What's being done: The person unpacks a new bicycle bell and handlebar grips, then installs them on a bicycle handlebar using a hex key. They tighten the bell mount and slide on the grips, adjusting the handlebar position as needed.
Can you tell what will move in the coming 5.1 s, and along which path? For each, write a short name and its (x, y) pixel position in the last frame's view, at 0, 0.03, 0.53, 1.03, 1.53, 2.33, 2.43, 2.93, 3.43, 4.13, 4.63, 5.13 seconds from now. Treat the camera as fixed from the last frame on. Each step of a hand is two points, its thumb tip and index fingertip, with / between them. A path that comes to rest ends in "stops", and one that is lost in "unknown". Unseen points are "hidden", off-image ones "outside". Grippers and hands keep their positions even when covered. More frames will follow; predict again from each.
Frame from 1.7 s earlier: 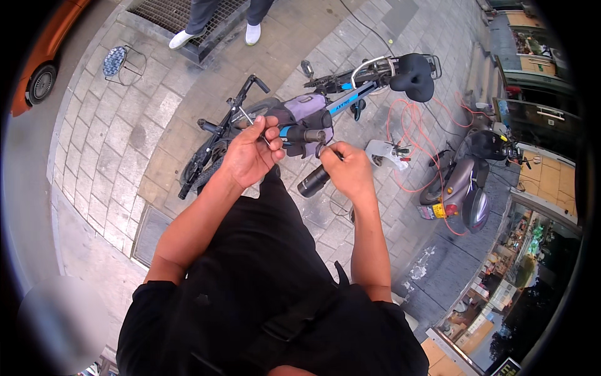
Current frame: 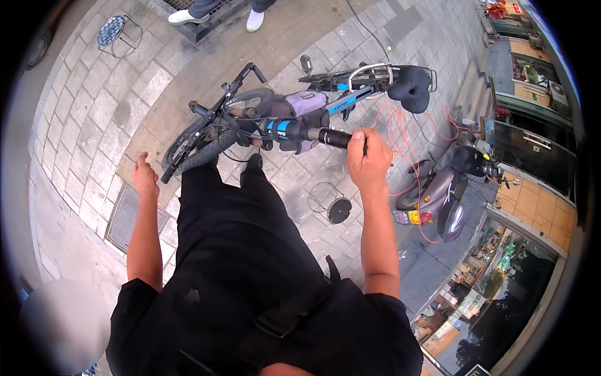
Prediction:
black cylindrical stem riser: (338, 139) (338, 138) (323, 137) (306, 133) (311, 131) (314, 141) (313, 139) (312, 138) (314, 128) (317, 131) (313, 134) (309, 133)
silver hex key: hidden hidden hidden (160, 186) (161, 180) (155, 176) (152, 173) (151, 167) (152, 164) (152, 166) stops
left hand: (146, 152)/(151, 153) (138, 160)/(144, 160) (154, 176)/(167, 182) (163, 170)/(169, 177) (166, 165)/(172, 171) (159, 161)/(165, 167) (157, 158)/(163, 164) (157, 151)/(163, 159) (159, 149)/(164, 156) (160, 151)/(166, 159) stops
right hand: (358, 132)/(359, 132) (358, 131)/(359, 132) (333, 127)/(336, 130) (321, 120)/(319, 124) (327, 121)/(324, 123) (328, 131)/(326, 133) (328, 128)/(325, 131) (327, 129)/(324, 133) (328, 117)/(325, 122) (331, 121)/(328, 125) (325, 123)/(323, 126) (322, 121)/(322, 125)

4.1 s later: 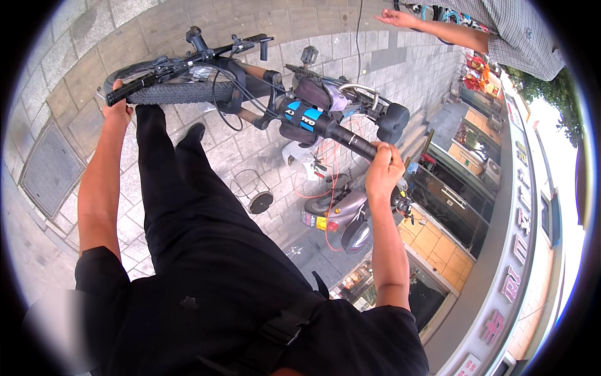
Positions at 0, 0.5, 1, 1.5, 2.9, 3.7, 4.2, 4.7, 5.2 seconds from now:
black cylindrical stem riser: (362, 147) (361, 149) (359, 147) (367, 150) (378, 171) (380, 159) (370, 159) (359, 146) (357, 137)
silver hex key: (101, 95) (100, 98) (96, 98) hidden (367, 154) (199, 23) (194, 30) (75, 109) (94, 89)
left hand: (120, 78)/(122, 92) (119, 79)/(122, 94) (114, 79)/(117, 96) (99, 120)/(105, 116) (365, 157)/(367, 142) (215, 40)/(208, 53) (207, 48)/(215, 51) (87, 99)/(88, 99) (104, 86)/(105, 82)
right hand: (385, 147)/(373, 146) (384, 148)/(372, 146) (383, 146)/(372, 145) (387, 149)/(377, 147) (396, 174)/(386, 171) (397, 159)/(391, 158) (390, 158)/(381, 158) (369, 135)/(362, 136) (366, 122)/(358, 126)

